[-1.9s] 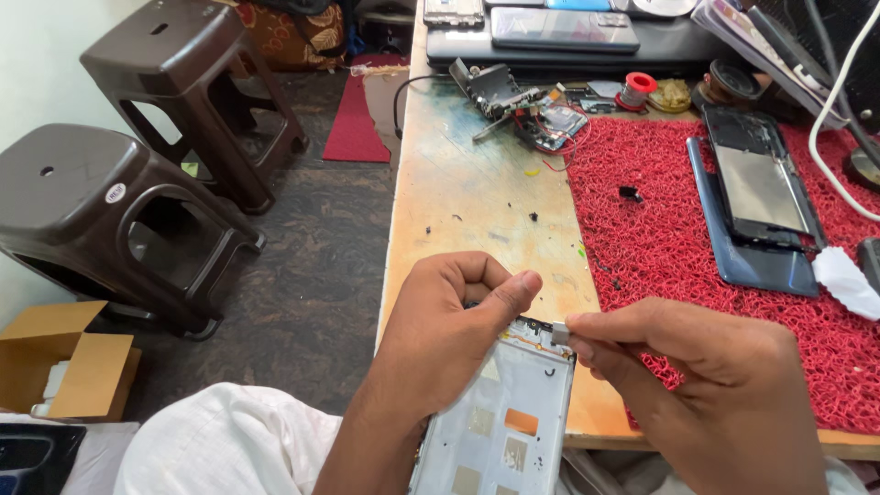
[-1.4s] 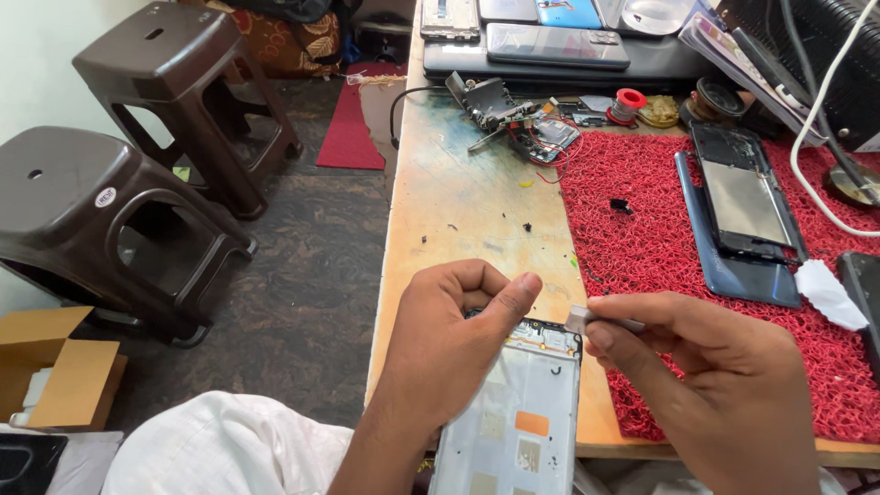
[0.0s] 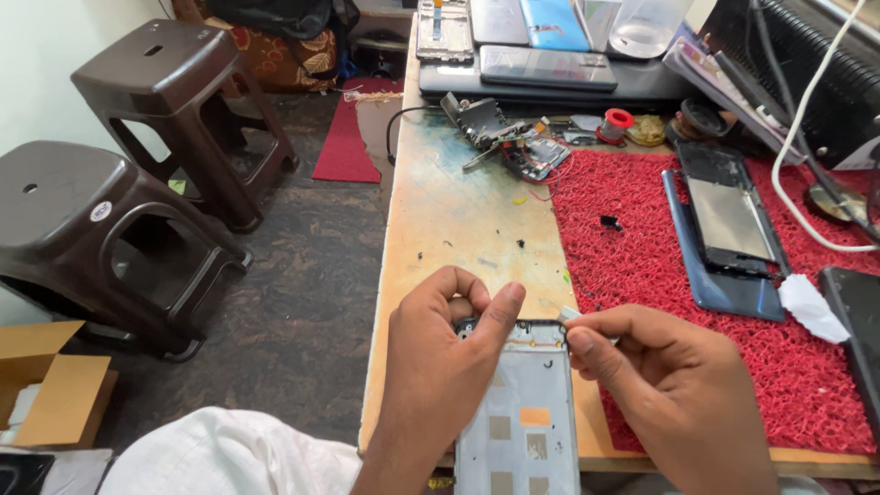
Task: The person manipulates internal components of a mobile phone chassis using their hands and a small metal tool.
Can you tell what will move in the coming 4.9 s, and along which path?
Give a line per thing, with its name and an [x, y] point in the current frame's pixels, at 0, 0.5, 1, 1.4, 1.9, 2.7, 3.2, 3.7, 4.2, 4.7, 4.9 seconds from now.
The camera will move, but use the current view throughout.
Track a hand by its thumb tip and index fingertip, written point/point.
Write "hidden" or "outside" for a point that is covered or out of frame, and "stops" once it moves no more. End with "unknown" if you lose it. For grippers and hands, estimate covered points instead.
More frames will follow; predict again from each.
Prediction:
silver phone chassis: [517, 426] [517, 416] [529, 400] [538, 401] [553, 386] [538, 414] [539, 421] [537, 423] stops
small metal blade: [573, 320] hidden hidden hidden hidden [582, 320] [579, 329] [600, 322] [601, 325] stops
left hand: [516, 288]/[485, 320] [493, 270]/[469, 320] [437, 268]/[465, 271] [462, 276]/[460, 278] [454, 265]/[456, 266] [546, 344]/[532, 322] [551, 355]/[540, 324] [559, 357]/[546, 326] [553, 363]/[543, 334] [560, 359]/[548, 331] [552, 365]/[541, 331]
right hand: [586, 344]/[571, 329] [559, 356]/[559, 348] [573, 331]/[573, 338] [570, 330]/[566, 331] [601, 316]/[598, 310] [624, 334]/[609, 309] [613, 331]/[598, 315] [614, 321]/[604, 300] [618, 324]/[605, 299] [611, 328]/[602, 301] [611, 330]/[602, 304]

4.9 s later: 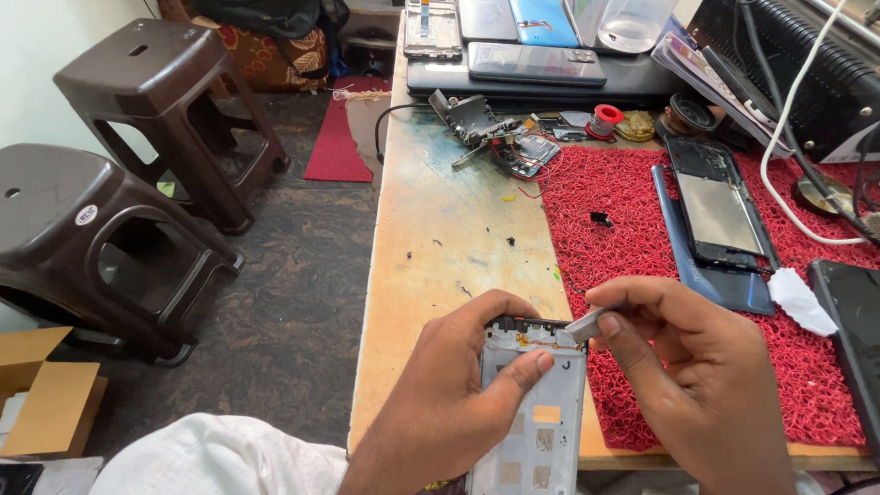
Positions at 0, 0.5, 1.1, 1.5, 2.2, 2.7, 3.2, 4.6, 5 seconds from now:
silver phone chassis: [527, 425] [525, 427] [518, 445] [510, 441] [519, 435] [521, 431] [519, 433] [513, 428] [524, 433]
small metal blade: [587, 325] [590, 327] [597, 369] [594, 373] [607, 355] [602, 349] [600, 355] [594, 350] [617, 343]
left hand: [544, 362]/[533, 328] [550, 363]/[539, 335] [562, 393]/[555, 366] [562, 396]/[560, 367] [559, 382]/[553, 360] [560, 377]/[551, 354] [560, 383]/[553, 362] [550, 366]/[547, 342] [557, 370]/[555, 347]
right hand: [603, 325]/[594, 299] [604, 326]/[592, 302] [614, 360]/[599, 344] [612, 364]/[599, 351] [634, 352]/[616, 340] [622, 344]/[612, 330] [622, 353]/[608, 341] [618, 347]/[607, 332] [647, 343]/[628, 323]

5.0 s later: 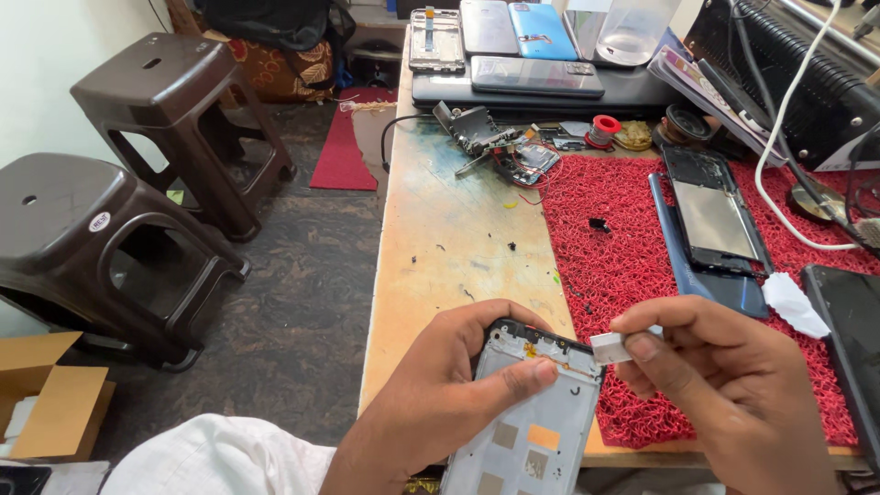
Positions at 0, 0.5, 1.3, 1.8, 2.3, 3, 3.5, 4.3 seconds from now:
small metal blade: [615, 346] [608, 353] [597, 371] [602, 356] [596, 355] [598, 336] [599, 344] [587, 326]
left hand: [554, 371]/[553, 350] [557, 374]/[555, 354] [559, 378]/[558, 360] [556, 378]/[553, 358] [555, 373]/[549, 355] [551, 360]/[544, 344] [547, 358]/[541, 345] [535, 346]/[531, 338]
right hand: [643, 346]/[625, 328] [635, 352]/[623, 334] [615, 359]/[602, 354] [624, 351]/[613, 336] [617, 353]/[605, 336] [615, 333]/[607, 319] [619, 342]/[612, 329] [601, 324]/[593, 313]

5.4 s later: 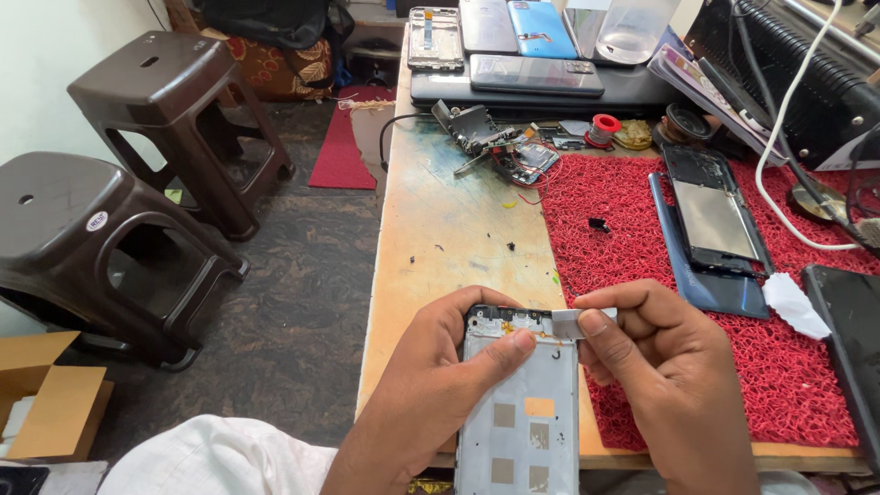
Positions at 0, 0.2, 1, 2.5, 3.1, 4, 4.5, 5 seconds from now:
small metal blade: [576, 323] [578, 322] [556, 329] [564, 326] [563, 317] [554, 328] stops
left hand: [531, 335]/[529, 321] [529, 338]/[525, 323] [537, 348]/[509, 338] [543, 344]/[524, 328] [523, 335]/[520, 315] [538, 344]/[524, 325] [541, 338]/[530, 318] [537, 337]/[533, 310]
right hand: [589, 318]/[579, 307] [593, 316]/[583, 305] [565, 333]/[559, 328] [585, 315]/[571, 327] [580, 310]/[569, 317] [570, 323]/[557, 329] [579, 318]/[561, 325] [582, 318]/[563, 326]

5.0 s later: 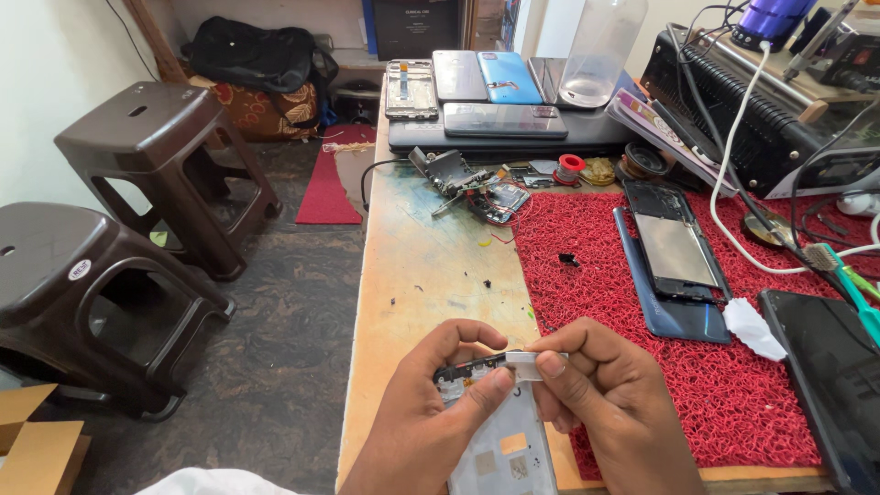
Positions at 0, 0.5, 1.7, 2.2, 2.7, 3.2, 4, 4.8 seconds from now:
silver phone chassis: [498, 450] [501, 448] [495, 448] [488, 446] [491, 447] [492, 453] [485, 461] [480, 463]
small metal blade: [528, 364] [528, 362] [514, 356] [510, 356] [514, 357] [514, 366] [513, 375] [520, 387]
left hand: [505, 377]/[502, 349] [500, 376]/[504, 337] [482, 378]/[489, 348] [483, 374]/[484, 334] [484, 374]/[485, 322] [486, 378]/[494, 326] [490, 389]/[501, 324] [499, 396]/[502, 346]
right hand: [549, 355]/[533, 363] [548, 355]/[535, 362] [528, 353]/[526, 350] [525, 357]/[525, 368] [531, 358]/[532, 373] [532, 370]/[541, 377] [530, 372]/[534, 386] [536, 374]/[542, 406]

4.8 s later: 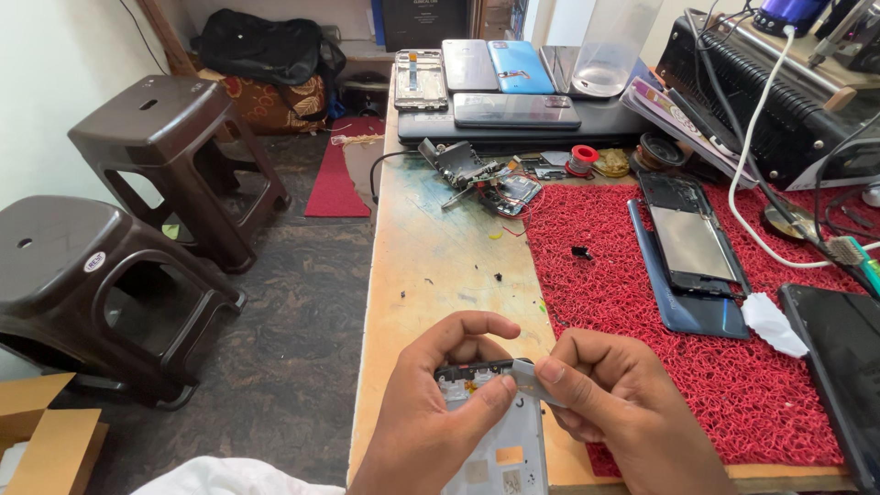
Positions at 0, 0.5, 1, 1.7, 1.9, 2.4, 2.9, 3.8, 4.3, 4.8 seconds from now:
silver phone chassis: [492, 455] [498, 451] [501, 440] [500, 444] [496, 445] [492, 439] [498, 420] [504, 437] [510, 433] [545, 430]
small metal blade: [532, 380] [535, 375] [532, 360] [532, 362] [527, 363] [527, 359] [515, 322] [539, 325] [600, 337] [600, 337]
left hand: [512, 389]/[515, 338] [513, 379]/[514, 332] [478, 370]/[501, 333] [514, 367]/[499, 310] [517, 371]/[509, 334] [514, 362]/[508, 333] [496, 334]/[491, 314] [523, 350]/[512, 327] [507, 345]/[497, 333] [503, 339]/[497, 314]
right hand: [549, 367]/[555, 399] [551, 357]/[561, 390] [547, 349]/[550, 382] [543, 347]/[544, 376] [537, 351]/[540, 377] [547, 346]/[535, 371] [521, 340]/[527, 342] [547, 330]/[545, 340] [841, 376]/outside outside

